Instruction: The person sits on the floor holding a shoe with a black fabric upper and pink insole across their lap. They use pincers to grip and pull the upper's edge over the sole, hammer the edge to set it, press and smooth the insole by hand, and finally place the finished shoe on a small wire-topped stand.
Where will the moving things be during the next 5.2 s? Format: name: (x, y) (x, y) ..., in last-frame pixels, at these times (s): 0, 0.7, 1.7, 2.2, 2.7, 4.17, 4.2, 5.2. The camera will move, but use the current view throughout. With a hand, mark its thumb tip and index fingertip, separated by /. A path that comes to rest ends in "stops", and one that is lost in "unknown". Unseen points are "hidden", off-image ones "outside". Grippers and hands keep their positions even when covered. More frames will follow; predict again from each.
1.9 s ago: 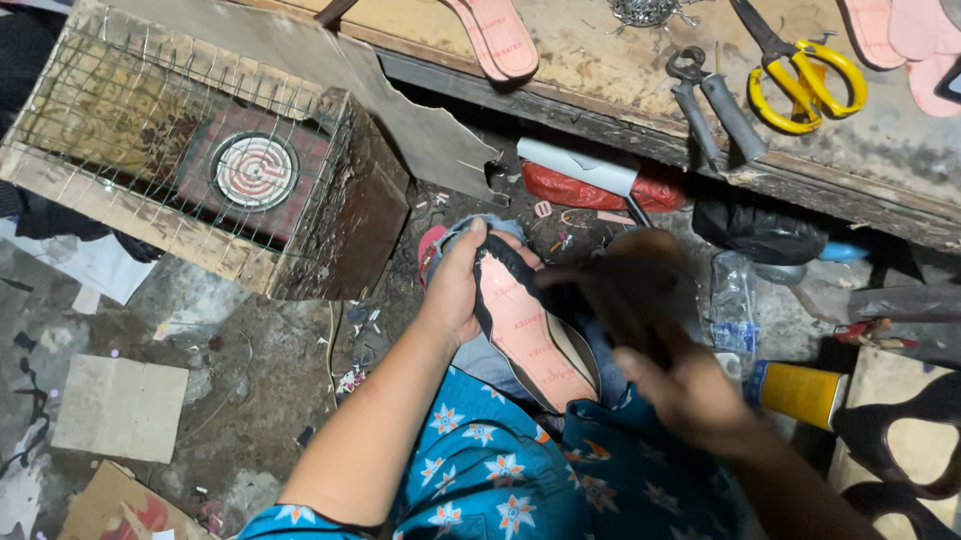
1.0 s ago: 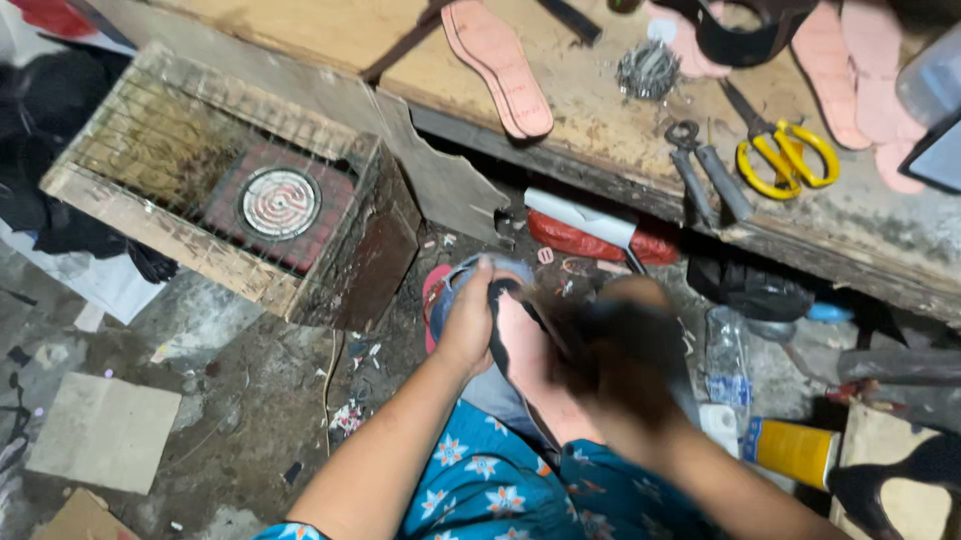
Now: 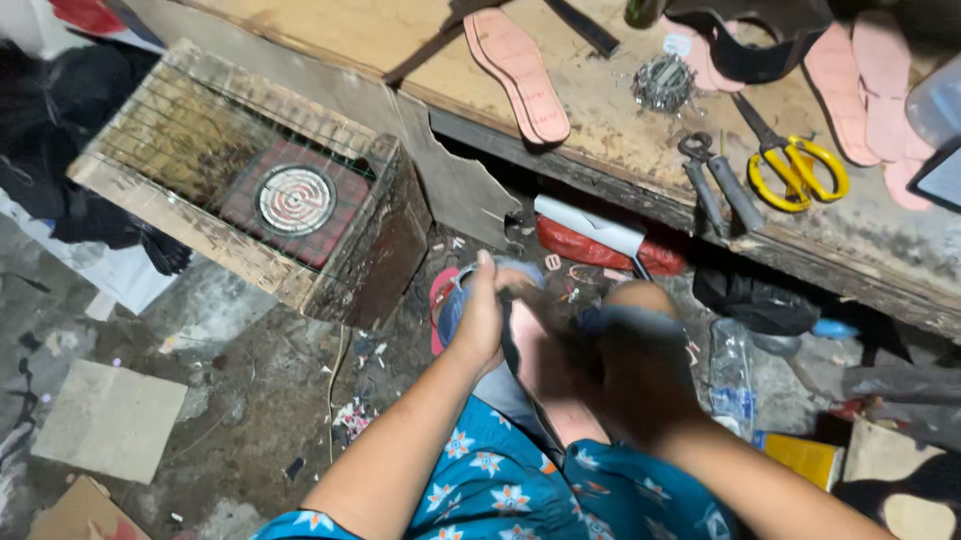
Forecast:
black shoe with pink insole on a last: (548, 375) (523, 359) (503, 318) (473, 332) (542, 307) (558, 336) (559, 337) (482, 319)
hammer with wooden handle: (586, 345) (736, 314) (682, 330) (584, 325) (650, 321) (609, 331) (637, 332) (620, 320)
left hand: (485, 245)/(539, 278) (531, 367)/(533, 323) (520, 339)/(518, 281) (485, 350)/(482, 294) (502, 309)/(485, 277) (519, 333)/(520, 309) (518, 333)/(519, 309) (488, 340)/(483, 288)
right hand: (579, 372)/(597, 367) (714, 349)/(706, 332) (653, 342)/(656, 268) (587, 356)/(584, 293) (627, 370)/(635, 317) (606, 385)/(615, 377) (611, 379)/(617, 374) (607, 366)/(619, 289)

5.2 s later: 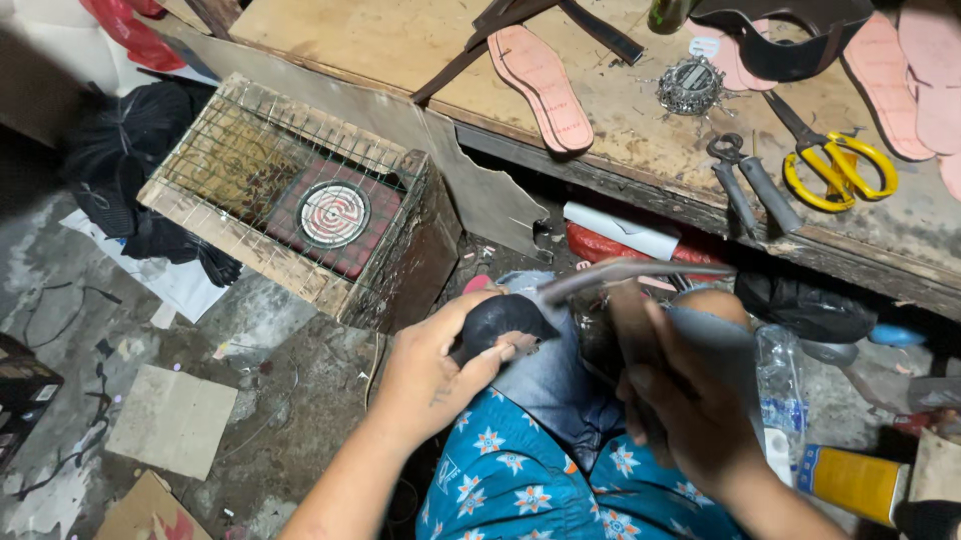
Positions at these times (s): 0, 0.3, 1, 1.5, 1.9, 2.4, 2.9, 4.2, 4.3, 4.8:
black shoe with pink insole on a last: (506, 328) (513, 326) (613, 319) (643, 302) (593, 325) (603, 333) (593, 356) (528, 275) (520, 270) (532, 303)
hammer with wooden handle: (635, 330) (650, 337) (799, 352) (919, 228) (927, 194) (933, 222) stops
left hand: (512, 349)/(506, 299) (522, 345)/(513, 293) (651, 345)/(657, 296) (635, 313)/(642, 268) (582, 297)/(600, 261) (565, 306)/(594, 293) (566, 328)/(591, 317) (496, 216)/(525, 223) (487, 207)/(519, 214) (507, 250)/(524, 243)
right hand: (635, 376)/(646, 298) (638, 384)/(645, 303) (797, 405)/(826, 336) (915, 287)/(945, 216) (902, 238)/(933, 201) (640, 392)/(640, 377) (710, 518)/(699, 443) (623, 371)/(599, 374) (613, 377)/(596, 379) (604, 368)/(590, 364)

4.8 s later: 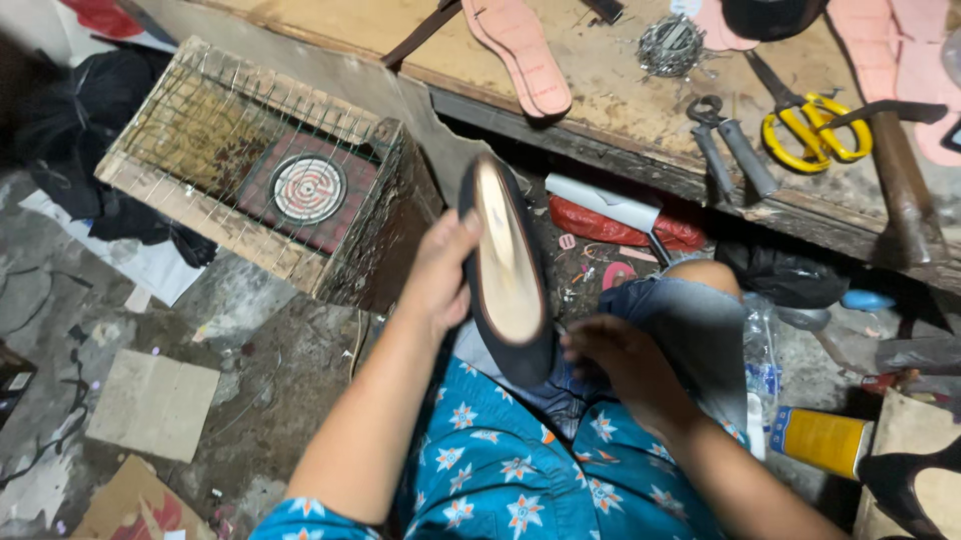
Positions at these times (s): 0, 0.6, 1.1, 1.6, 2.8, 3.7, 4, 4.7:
black shoe with pink insole on a last: (506, 270) (550, 343) (553, 353) (535, 323) (556, 347) (500, 260) (486, 280) (503, 248)
metal pincers with grey handles: (725, 148) (725, 148) (725, 148) (725, 148) (725, 148) (725, 148) (714, 137) (715, 222)
left hand: (480, 216)/(498, 208) (548, 333)/(558, 297) (548, 342)/(564, 315) (532, 293)/(525, 295) (580, 331)/(568, 243) (511, 297)/(491, 188) (505, 325)/(473, 210) (528, 286)/(500, 183)
right hand: (580, 334)/(567, 331) (592, 307)/(560, 263) (575, 319)/(560, 285) (570, 324)/(572, 314) (587, 272)/(587, 267) (682, 203)/(712, 166) (714, 174)/(736, 124) (677, 253)/(656, 227)

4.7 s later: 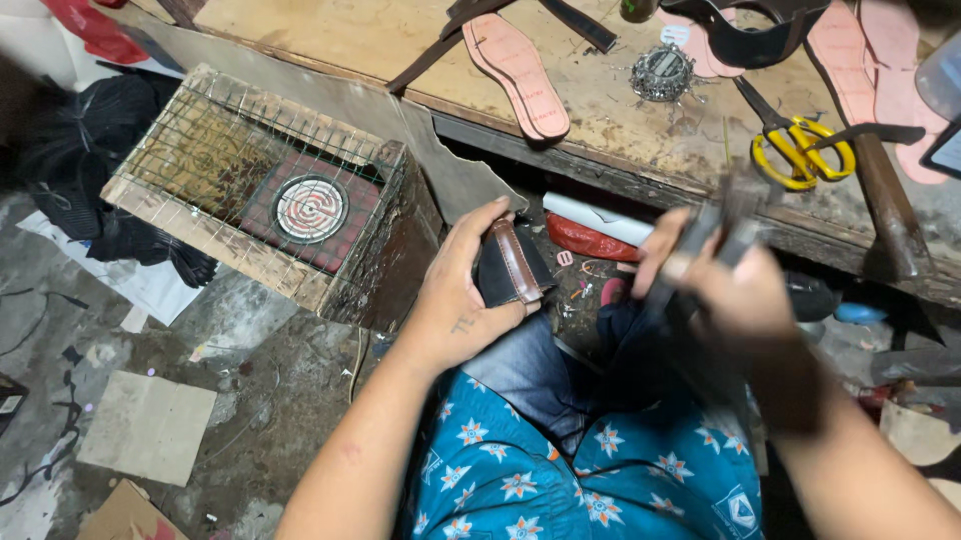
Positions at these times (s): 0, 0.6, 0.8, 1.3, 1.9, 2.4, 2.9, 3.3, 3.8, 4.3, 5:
black shoe with pink insole on a last: (510, 267) (558, 319) (570, 336) (578, 303) (522, 226) (555, 248) (570, 281) (579, 300) (542, 243) (525, 222) (516, 288)
metal pincers with grey handles: (713, 240) (618, 396) (634, 413) (637, 372) (565, 243) (631, 332) (621, 357) (639, 358) (589, 289) (562, 249) (571, 363)
left hand: (535, 303)/(507, 205) (553, 351)/(566, 264) (563, 366)/(583, 283) (574, 339)/(586, 258) (534, 229)/(519, 159) (563, 278)/(565, 204) (570, 309)/(584, 238) (575, 336)/(601, 265) (549, 275)/(543, 197) (535, 239)/(524, 167) (527, 324)/(500, 222)
right hand: (677, 270)/(656, 245) (603, 447)/(587, 429) (621, 471)/(600, 437) (610, 399)/(620, 366) (540, 258)/(563, 241) (611, 336)/(602, 350) (619, 402)/(616, 371) (626, 393)/(635, 385) (564, 307)/(580, 293) (548, 266)/(564, 249) (563, 374)/(537, 363)

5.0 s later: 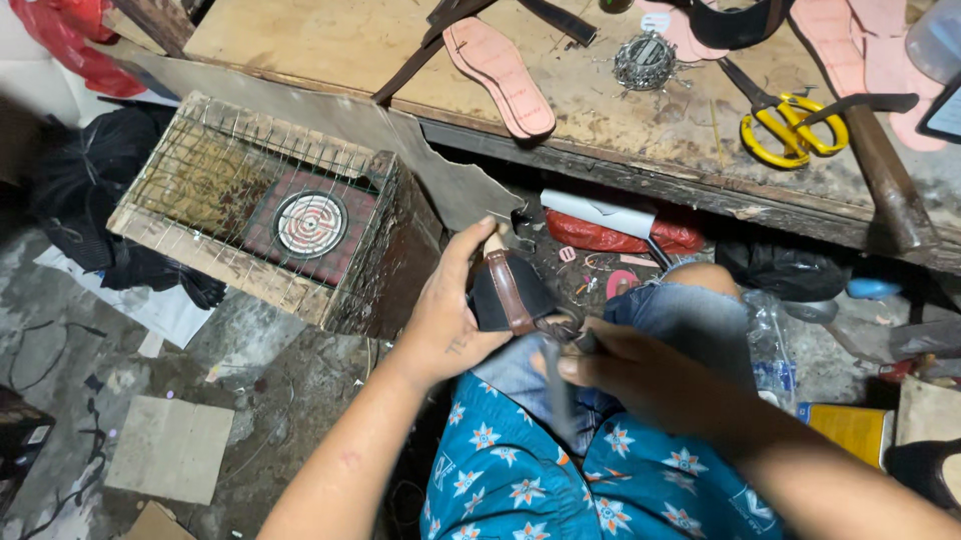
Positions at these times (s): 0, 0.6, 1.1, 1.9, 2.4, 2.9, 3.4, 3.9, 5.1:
black shoe with pink insole on a last: (508, 288) (487, 248) (518, 242) (511, 347) (536, 339) (496, 300) (504, 293) (500, 292) (567, 384)
metal pincers with grey handles: (563, 360) (541, 314) (551, 283) (683, 423) (672, 422) (629, 406) (728, 131) stops
left hand: (522, 324)/(486, 224) (507, 268)/(456, 192) (542, 270)/(482, 185) (530, 373)/(494, 282) (525, 358)/(540, 295) (484, 325)/(484, 261) (514, 331)/(483, 270) (454, 300)/(461, 261) (571, 416)/(576, 361)
right hand: (559, 371)/(534, 362) (529, 318)/(508, 316) (555, 308)/(559, 269) (691, 456)/(692, 399) (585, 332)/(561, 281) (626, 446)/(622, 372) (708, 154)/(745, 119) (541, 329)/(549, 304) (595, 381)/(571, 350)

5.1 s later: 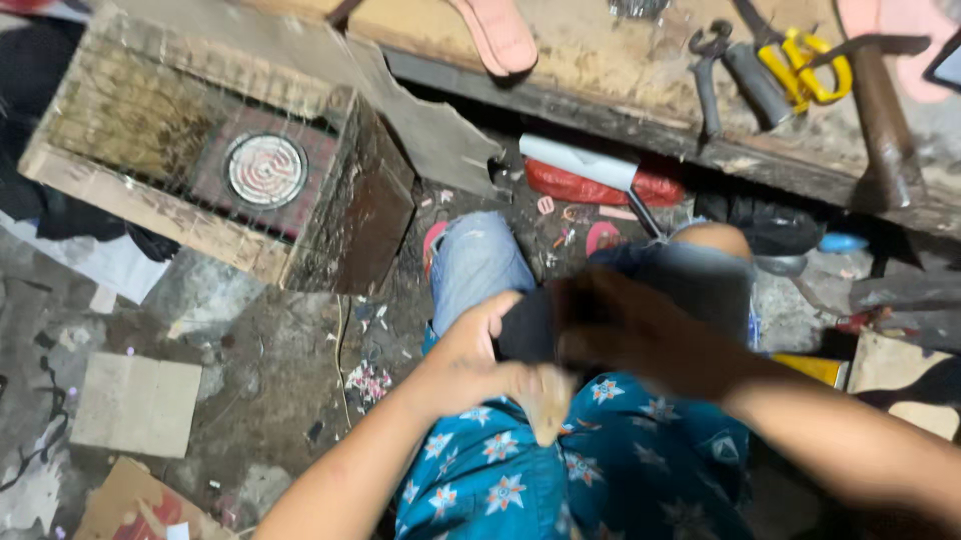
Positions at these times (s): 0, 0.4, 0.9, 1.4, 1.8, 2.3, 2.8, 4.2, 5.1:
black shoe with pink insole on a last: (541, 348) (549, 340) (514, 305) (505, 303) (495, 255) (518, 270) (557, 265) (551, 262) (568, 254)
metal pincers with grey handles: (728, 78) (728, 78) (728, 78) (728, 78) (728, 78) (728, 78) (728, 78) (544, 309) (538, 301)
left hand: (544, 381)/(551, 322) (549, 363)/(555, 313) (493, 259)/(531, 239) (480, 242)/(507, 234) (442, 243)/(455, 248) (495, 270)/(480, 229) (513, 277)/(500, 247) (494, 307)/(504, 280) (512, 274)/(518, 236)
right hand: (570, 346)/(545, 311) (576, 337)/(554, 297) (572, 248)/(552, 220) (538, 301)/(538, 249) (521, 338)/(522, 227) (555, 276)/(556, 244) (657, 130)/(697, 71) (534, 336)/(536, 292) (542, 328)/(556, 316)

